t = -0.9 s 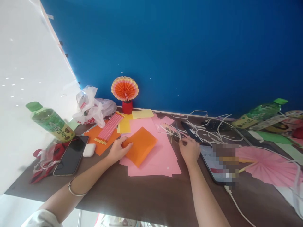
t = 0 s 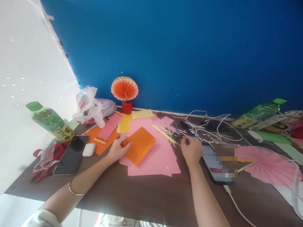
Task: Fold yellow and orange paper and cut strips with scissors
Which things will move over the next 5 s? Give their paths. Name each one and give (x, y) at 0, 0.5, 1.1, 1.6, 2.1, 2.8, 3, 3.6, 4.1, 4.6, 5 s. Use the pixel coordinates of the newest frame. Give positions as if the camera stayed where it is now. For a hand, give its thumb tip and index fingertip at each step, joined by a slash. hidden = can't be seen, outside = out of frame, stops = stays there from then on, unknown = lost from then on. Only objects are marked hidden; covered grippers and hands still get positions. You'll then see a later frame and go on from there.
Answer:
folded orange paper: (140, 146) (138, 142) (133, 137) (130, 133) (129, 134) (115, 126) (120, 125) (140, 136) (131, 130) (123, 127) (128, 129)
black-handled scissors: (183, 137) (181, 138) (180, 140) (183, 140) (185, 139) (150, 149) (149, 147) (166, 141) (160, 141) (148, 148) (150, 147)
left hand: (130, 143)/(130, 143) (130, 141)/(129, 141) (128, 136)/(128, 135) (125, 134)/(124, 132) (125, 137)/(123, 131) (121, 133)/(116, 124) (121, 134)/(116, 125) (133, 145)/(133, 136) (127, 139)/(126, 131) (121, 135)/(118, 127) (125, 137)/(123, 129)
right hand: (183, 138)/(182, 137) (185, 141)/(185, 141) (183, 144)/(185, 143) (187, 144)/(188, 142) (188, 144)/(189, 145) (148, 153)/(156, 157) (147, 150)/(150, 156) (154, 145)/(157, 144) (152, 144)/(156, 147) (149, 151)/(154, 158) (152, 148)/(151, 156)

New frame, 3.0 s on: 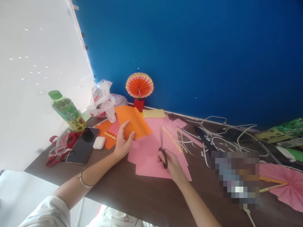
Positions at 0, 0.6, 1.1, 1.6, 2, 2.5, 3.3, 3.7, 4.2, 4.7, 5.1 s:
folded orange paper: (133, 123) (152, 137) (144, 129) (135, 125) (140, 128) (141, 127) (147, 132) (134, 124) (141, 129) stops
black-handled scissors: (162, 149) (181, 146) (174, 144) (160, 151) (163, 150) (169, 149) (178, 146) (163, 151) stops
left hand: (133, 132)/(129, 122) (144, 145)/(145, 135) (139, 138)/(137, 129) (133, 132)/(130, 124) (137, 136)/(135, 127) (137, 138)/(135, 127) (141, 145)/(144, 135) (131, 130)/(128, 122) (137, 136)/(135, 127) stops
right hand: (159, 152)/(161, 158) (167, 148)/(170, 148) (165, 147)/(168, 150) (160, 153)/(165, 161) (164, 150)/(162, 159) unknown

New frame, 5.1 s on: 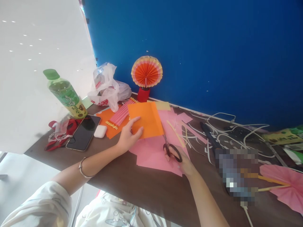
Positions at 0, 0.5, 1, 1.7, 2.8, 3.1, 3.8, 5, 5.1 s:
right hand: (168, 145)/(165, 154) (168, 145)/(165, 154) (168, 144)/(166, 154) (168, 144)/(167, 154) (166, 144)/(167, 154) (165, 144)/(166, 153) (166, 143)/(168, 154) (167, 145)/(172, 155) (167, 144)/(172, 155)

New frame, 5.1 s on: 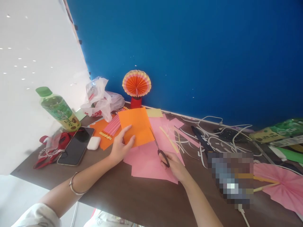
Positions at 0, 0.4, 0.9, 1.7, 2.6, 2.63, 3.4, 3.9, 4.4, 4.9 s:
folded orange paper: (136, 127) (136, 127) (137, 129) (138, 129) (140, 131) (140, 131) (141, 132) (142, 131) (142, 133) (144, 135)
left hand: (133, 136)/(131, 126) (132, 136)/(130, 126) (133, 138)/(131, 127) (134, 139)/(133, 128) (135, 141)/(135, 130) (135, 141)/(135, 130) (136, 142)/(137, 132) (135, 141)/(140, 136) (136, 142)/(139, 136) (137, 144)/(141, 138)

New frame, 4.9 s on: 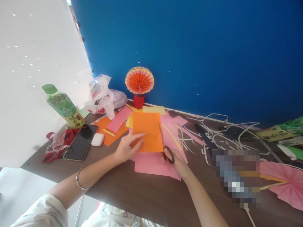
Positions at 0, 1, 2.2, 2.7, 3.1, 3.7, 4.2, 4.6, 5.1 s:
left hand: (141, 141)/(144, 135) (142, 144)/(148, 139) stops

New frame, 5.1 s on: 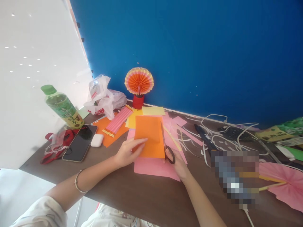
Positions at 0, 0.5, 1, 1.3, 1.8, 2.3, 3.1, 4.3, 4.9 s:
folded orange paper: (150, 137) (149, 136) (150, 136) (150, 136) (150, 136) (149, 137) (150, 137) (150, 138) (154, 145)
black-handled scissors: (166, 147) (165, 147) (165, 147) (165, 147) (165, 147) (165, 146) (165, 147) (165, 146) (172, 147)
left hand: (141, 146)/(147, 140) (141, 145)/(147, 140) (142, 146)/(148, 140) (142, 146)/(148, 141) (142, 147)/(148, 141) (142, 146)/(147, 142) (141, 146)/(148, 141) (141, 146)/(149, 143) (143, 151)/(151, 149)
right hand: (165, 147)/(165, 159) (165, 146)/(165, 159) (165, 146)/(166, 159) (165, 147)/(165, 159) (165, 146)/(165, 160) (165, 147)/(165, 160) (164, 147)/(167, 160) (164, 147)/(166, 159) (171, 146)/(161, 148)

